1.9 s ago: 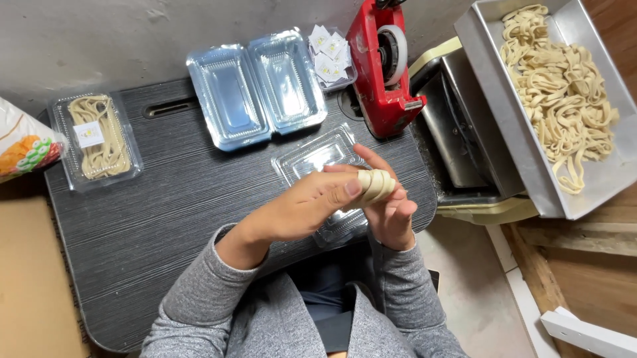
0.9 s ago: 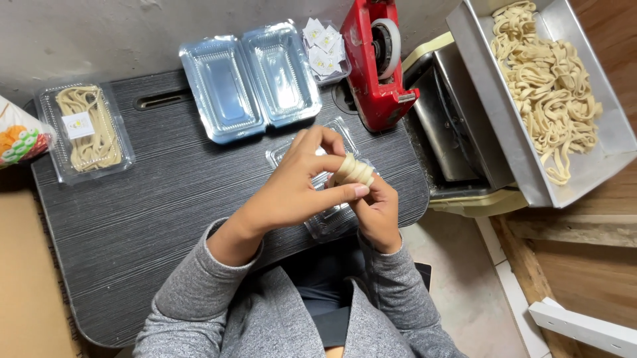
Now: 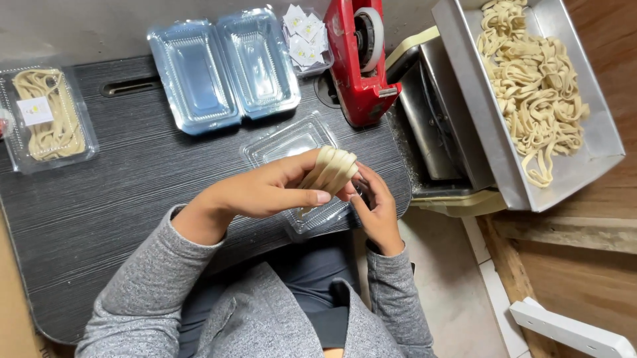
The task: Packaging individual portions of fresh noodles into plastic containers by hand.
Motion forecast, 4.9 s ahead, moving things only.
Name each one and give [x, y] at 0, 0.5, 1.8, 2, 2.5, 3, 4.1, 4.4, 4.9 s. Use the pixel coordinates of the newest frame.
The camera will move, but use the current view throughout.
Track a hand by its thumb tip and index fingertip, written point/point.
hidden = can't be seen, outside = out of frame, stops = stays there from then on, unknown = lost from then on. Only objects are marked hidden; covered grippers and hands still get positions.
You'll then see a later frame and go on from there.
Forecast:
clear plastic clamshell container: [304, 174] [311, 178] [306, 169] [308, 168] [313, 159] stops
folded bundle of noodles: [328, 173] [327, 190] [338, 183] [345, 181] [361, 165] [357, 166] [457, 193] [464, 192] [441, 189]
small bunch of noodles: hidden hidden hidden hidden hidden [368, 141] [369, 136] [357, 159] [330, 177]
left hand: [328, 196]/[350, 182] [325, 202]/[353, 163] [360, 182]/[367, 173] [362, 191]/[372, 181] [370, 184]/[380, 177] [358, 177]/[357, 182] [363, 169]/[379, 163] [344, 203]/[357, 192] [316, 229]/[294, 214]
right hand: [352, 193]/[356, 167] [354, 178]/[350, 168] [358, 166]/[357, 159] [360, 164]/[356, 156] [381, 192]/[394, 173] [363, 181]/[361, 176] [488, 221]/[479, 187] [495, 220]/[487, 189] [475, 216]/[464, 187]

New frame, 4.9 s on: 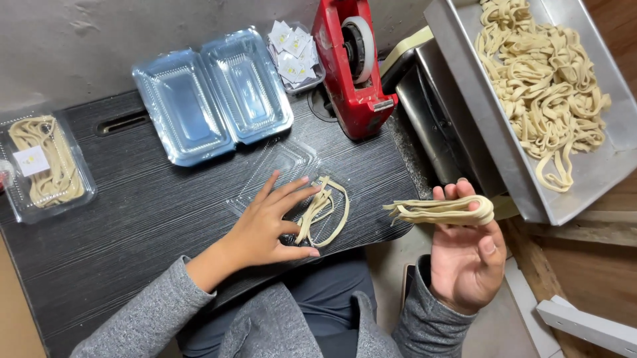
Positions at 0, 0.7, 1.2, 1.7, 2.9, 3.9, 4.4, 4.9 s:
folded bundle of noodles: [445, 211] [451, 215] [400, 198] [328, 230] [321, 222] [334, 244] [322, 226] [318, 222]
small bunch of noodles: [323, 211] [321, 214] [305, 214] stops
left hand: [318, 257]/[295, 241] [314, 242]/[300, 244] [307, 246]/[301, 202] [272, 234]/[315, 201] [321, 251]/[308, 218] [287, 238]/[337, 240] [311, 251]/[312, 233] [305, 253]/[297, 226]
right hand: [484, 240]/[471, 208] [487, 243]/[474, 210] [437, 226]/[415, 191] [425, 273]/[342, 212] [344, 239]/[345, 196] [395, 319]/[356, 227] [377, 284]/[352, 208] [345, 247]/[342, 209]

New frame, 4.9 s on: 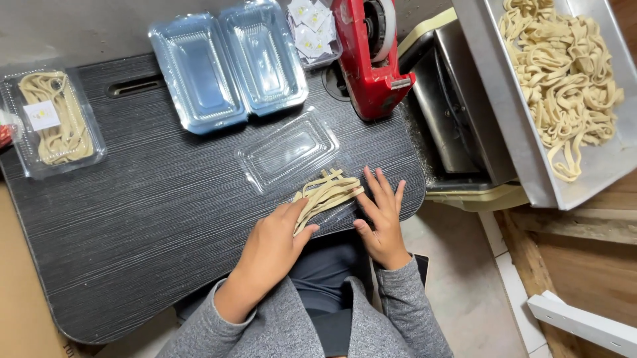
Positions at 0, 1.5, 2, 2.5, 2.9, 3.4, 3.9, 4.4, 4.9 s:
folded bundle of noodles: [326, 197] [305, 193] [304, 191] [312, 194] stops
long noodle strand: hidden hidden hidden hidden [559, 128] [636, 104] outside [335, 179] [312, 190]
left hand: [312, 226]/[306, 200] [271, 209]/[268, 203] [272, 184]/[271, 182] [281, 185]/[282, 171] [247, 185]/[261, 181] [251, 180]/[260, 177] [257, 179]/[264, 181] [325, 200]/[326, 182] [298, 190]/[306, 186]
right hand: [352, 221]/[351, 186] [344, 196]/[346, 194] [336, 184]/[335, 174] [492, 244]/[480, 217] [553, 126]/[560, 106] outside outside [353, 181]/[346, 172] [341, 197]/[338, 191]

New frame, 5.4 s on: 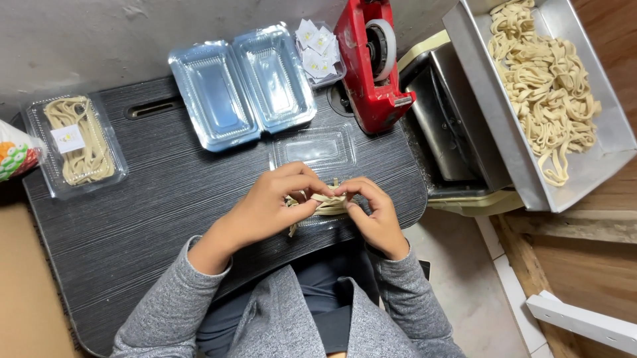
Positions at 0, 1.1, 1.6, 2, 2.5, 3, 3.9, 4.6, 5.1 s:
folded bundle of noodles: [323, 205] [318, 204] [320, 199] [324, 198] [322, 197] [328, 196] [336, 198] stops
long noodle strand: [328, 198] [316, 192] hidden hidden hidden hidden hidden hidden hidden
left hand: [315, 202]/[327, 194] [294, 204]/[297, 188] [293, 228]/[283, 216] [300, 223]/[295, 219] [291, 228]/[299, 224] [308, 222]/[305, 216] [319, 219]/[312, 205] [311, 185]/[317, 186] [291, 186]/[296, 185]
right hand: [346, 203]/[336, 190] [343, 188]/[337, 184] [323, 222]/[324, 217] [322, 226]/[323, 219] [315, 228]/[318, 221] [327, 219]/[325, 212] [361, 204]/[363, 202] [580, 139]/[581, 133] [578, 135]/[580, 140]

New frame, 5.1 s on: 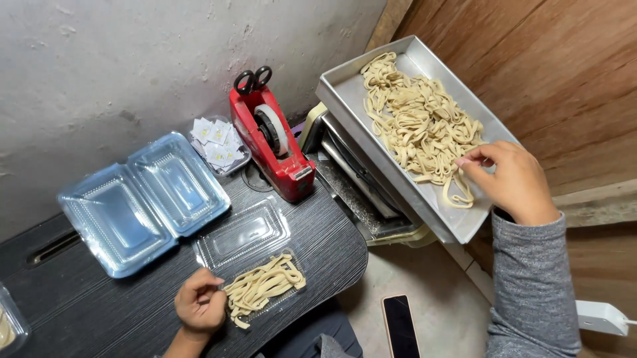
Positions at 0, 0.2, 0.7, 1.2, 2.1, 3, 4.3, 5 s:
clear plastic clamshell container: [253, 258] [253, 258] [253, 258] [253, 258] [253, 258] [255, 268] [216, 280] [214, 281]
folded bundle of noodles: [264, 285] [264, 285] [264, 285] [264, 285] [261, 287] [247, 273] stops
short noodle strand: hidden hidden [371, 121] [382, 187] [252, 281] hidden hidden hidden
left hand: [218, 284]/[220, 286] [214, 291]/[223, 281] [216, 287]/[221, 276] [217, 287]/[226, 277] [234, 288]/[230, 285] [206, 281]/[180, 255] [162, 278]/[154, 255] [164, 276]/[160, 253]
right hand: [461, 164]/[466, 166] [432, 135]/[430, 132] [374, 129]/[383, 129] [398, 200]/[405, 192] [274, 279]/[263, 274] [286, 243]/[284, 224] [191, 252]/[186, 251] [183, 250]/[188, 247]

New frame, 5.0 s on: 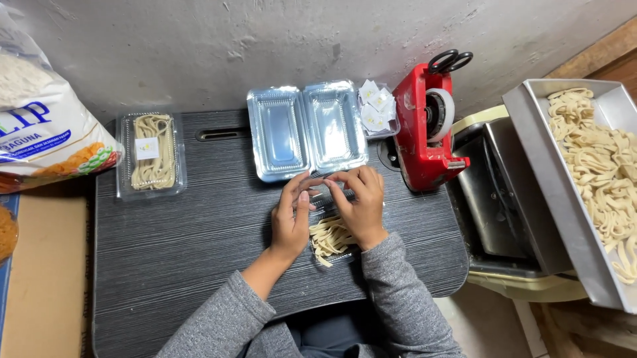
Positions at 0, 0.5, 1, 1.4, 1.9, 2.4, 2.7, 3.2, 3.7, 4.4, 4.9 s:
clear plastic clamshell container: [331, 221] [341, 220] [343, 224] [344, 225] [349, 225] [348, 234] [350, 227] stops
folded bundle of noodles: [332, 238] [332, 238] [332, 238] [332, 238] [332, 238] [345, 237] [347, 230] [351, 226] stops
left hand: [305, 193]/[308, 173] [296, 188]/[301, 171] [299, 189]/[300, 171] [300, 190]/[301, 172] [303, 230]/[327, 202] [342, 271]/[344, 241] [340, 258]/[345, 225] [342, 260]/[345, 227] [342, 260]/[346, 224] stops
right hand: [326, 180]/[330, 179] [424, 213]/[426, 216] [444, 227]/[446, 223] [437, 232]/[454, 217] [444, 223]/[470, 207] [473, 161]/[478, 140] [471, 158]/[466, 142] [460, 158]/[478, 147] [471, 164]/[487, 158] [461, 176]/[480, 169] [455, 174]/[476, 161]

